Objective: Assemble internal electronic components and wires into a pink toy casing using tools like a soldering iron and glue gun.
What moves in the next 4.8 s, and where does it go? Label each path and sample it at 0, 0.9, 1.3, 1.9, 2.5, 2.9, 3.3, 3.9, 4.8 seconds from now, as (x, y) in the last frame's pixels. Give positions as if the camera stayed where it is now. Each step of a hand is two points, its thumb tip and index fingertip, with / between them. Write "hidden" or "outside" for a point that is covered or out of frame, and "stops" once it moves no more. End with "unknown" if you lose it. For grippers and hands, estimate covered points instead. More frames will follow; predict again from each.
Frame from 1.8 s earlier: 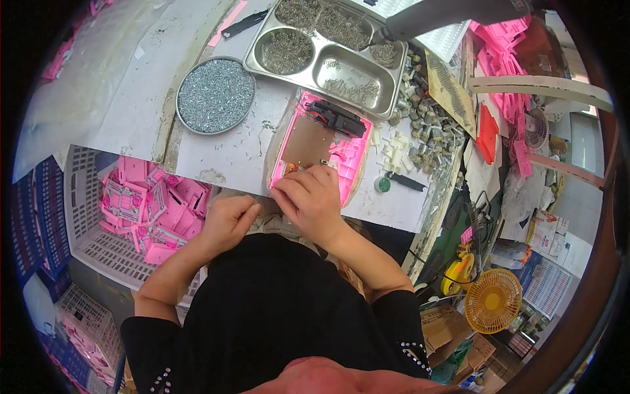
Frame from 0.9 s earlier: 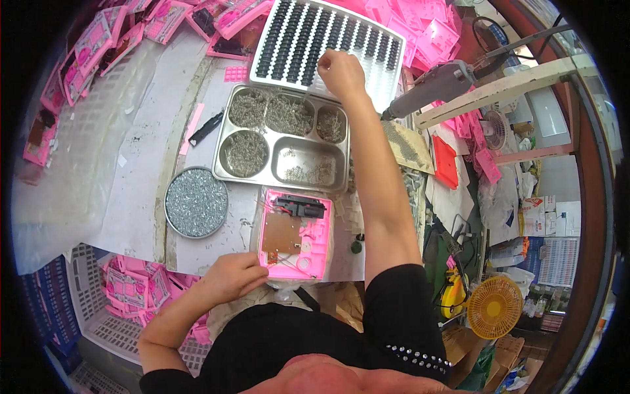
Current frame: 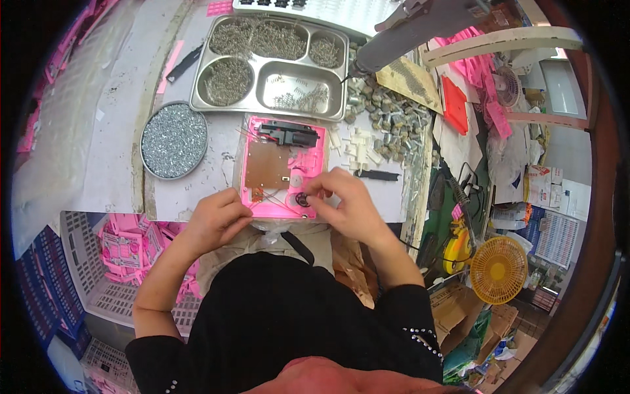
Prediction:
small white plastic piece: hidden hidden (372, 141) (312, 190) (322, 225) (314, 186) (302, 183) stops
left hand: (248, 221)/(246, 216) (250, 179)/(248, 172) (292, 85)/(291, 81) (281, 193)/(293, 192) (302, 223)/(308, 227) (273, 196)/(278, 186) (271, 197)/(277, 187) (278, 205)/(294, 187) (293, 178)/(302, 169)
right hand: (311, 200)/(307, 190) (334, 144)/(340, 137) (367, 146)/(371, 129) (313, 197)/(320, 180) (329, 236)/(326, 219) (324, 197)/(323, 182) (317, 192)/(311, 181) (353, 155)/(348, 145) (369, 124)/(373, 115)

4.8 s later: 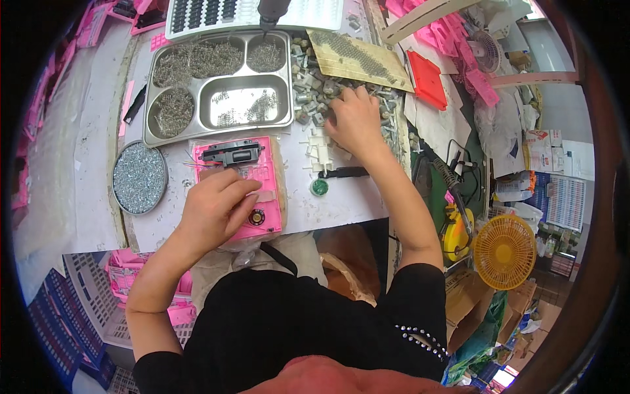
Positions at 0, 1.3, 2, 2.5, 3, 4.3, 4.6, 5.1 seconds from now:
small silver motor: hidden (370, 162) (336, 140) (329, 136) (324, 125) (330, 184) (325, 183) (284, 226)
left hand: (249, 194)/(254, 184) (350, 85)/(352, 78) (322, 145)/(331, 136) (313, 141)/(319, 133) (309, 108)/(295, 142) (234, 231)/(238, 224) (237, 233)/(239, 227) (271, 242)/(269, 224)
right hand: (332, 119)/(335, 109) (379, 171)/(380, 169) (344, 138)/(345, 136) (331, 138)/(337, 136) (324, 128)/(333, 125) (332, 195)/(329, 174) (327, 192)/(323, 173) (287, 241)/(275, 211)

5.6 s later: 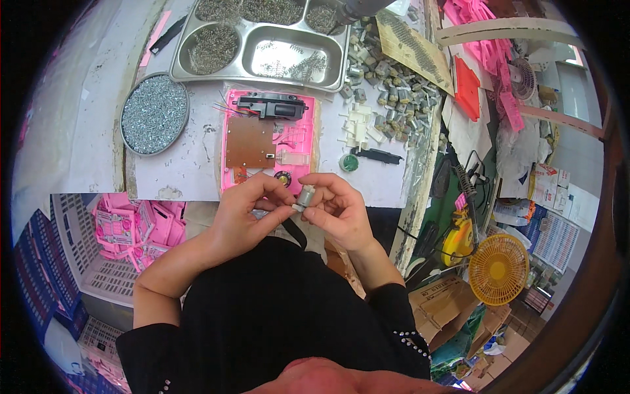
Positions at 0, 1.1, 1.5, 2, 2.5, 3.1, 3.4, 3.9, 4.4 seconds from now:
small silver motor: (305, 197) (283, 200) (285, 199) (327, 181) (334, 161) (299, 136) stops
left hand: (289, 211)/(286, 194) (273, 205)/(272, 195) (271, 201)/(271, 192) (287, 142)/(277, 137) (287, 133)/(279, 135) (258, 180)/(268, 170) (265, 178)/(270, 169) (259, 176)/(263, 168) (197, 80)/(193, 72)
right hand: (304, 211)/(299, 176) (288, 213)/(289, 197) (289, 208)/(290, 195) (318, 188)/(328, 172) (325, 170)/(335, 154) (302, 146)/(305, 128) (304, 144)/(305, 130) (303, 146)/(304, 127) (332, 136)/(334, 122)

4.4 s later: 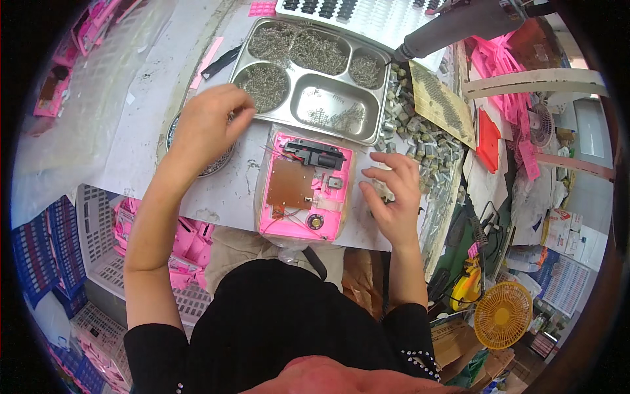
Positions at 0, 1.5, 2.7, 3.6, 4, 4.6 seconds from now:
black-handled soldering iron: (475, 229) (475, 229) (475, 229) (391, 238) (382, 233) (381, 235)
left hand: (249, 115)/(245, 107) (279, 173)/(294, 150) (318, 185)/(324, 178) (321, 189)/(322, 186) stops
right hand: (365, 185)/(369, 173) (326, 180)/(328, 172) (464, 250)/(469, 245) (370, 241)/(383, 231) (357, 234)/(372, 224) (355, 236)/(372, 226)

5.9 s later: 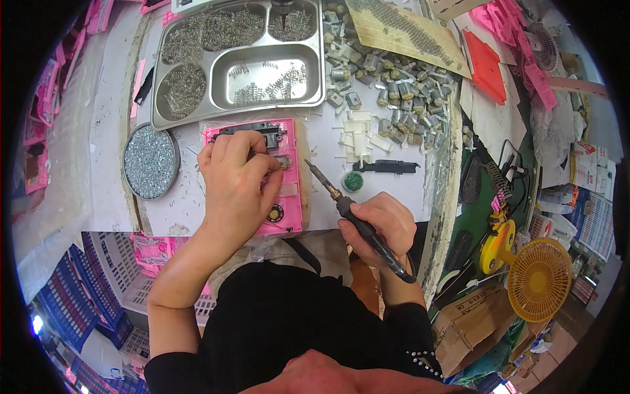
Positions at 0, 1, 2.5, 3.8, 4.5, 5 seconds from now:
black-handled soldering iron: (354, 217) (339, 210) (347, 207) (341, 210) (341, 209) (350, 210)
left hand: (274, 176)/(272, 167) (275, 169)/(273, 162) (256, 175)/(257, 162) (275, 170)/(277, 162) stops
right hand: (339, 219)/(354, 207) (323, 209)/(335, 198) (331, 206)/(344, 192) (326, 209)/(338, 197) (325, 209)/(337, 197) (335, 209)/(348, 197)

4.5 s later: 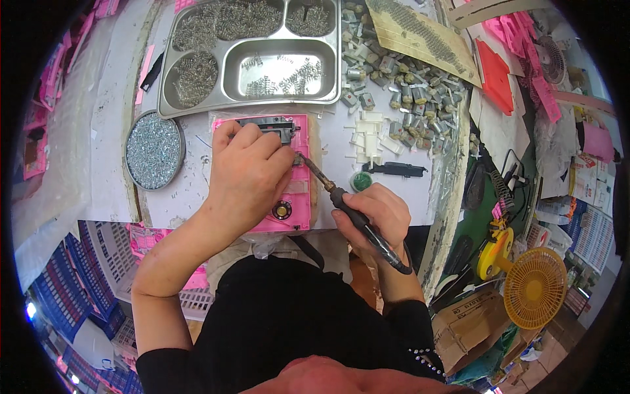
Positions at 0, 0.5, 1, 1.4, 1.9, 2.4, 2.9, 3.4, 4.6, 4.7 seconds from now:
black-handled soldering iron: (351, 210) (361, 211) (366, 212) (367, 212) (363, 207) (353, 187) (296, 129) (297, 147) (326, 200) (326, 200)
left hand: (285, 165)/(287, 159) (285, 164)/(287, 159) (286, 162)/(286, 158) (286, 163)/(286, 158) (223, 165)/(218, 153) (255, 150)/(250, 146) (269, 157)/(264, 153) (261, 153)/(256, 152) (260, 155)/(250, 152) (260, 155)/(250, 152)
right hand: (334, 208)/(348, 197) (344, 209)/(359, 198) (348, 211)/(364, 199) (348, 210)/(366, 198) (348, 204)/(363, 192) (327, 186)/(347, 166) (269, 145)/(274, 102) (275, 159)/(282, 125) (316, 202)/(315, 189) (316, 202)/(315, 189)

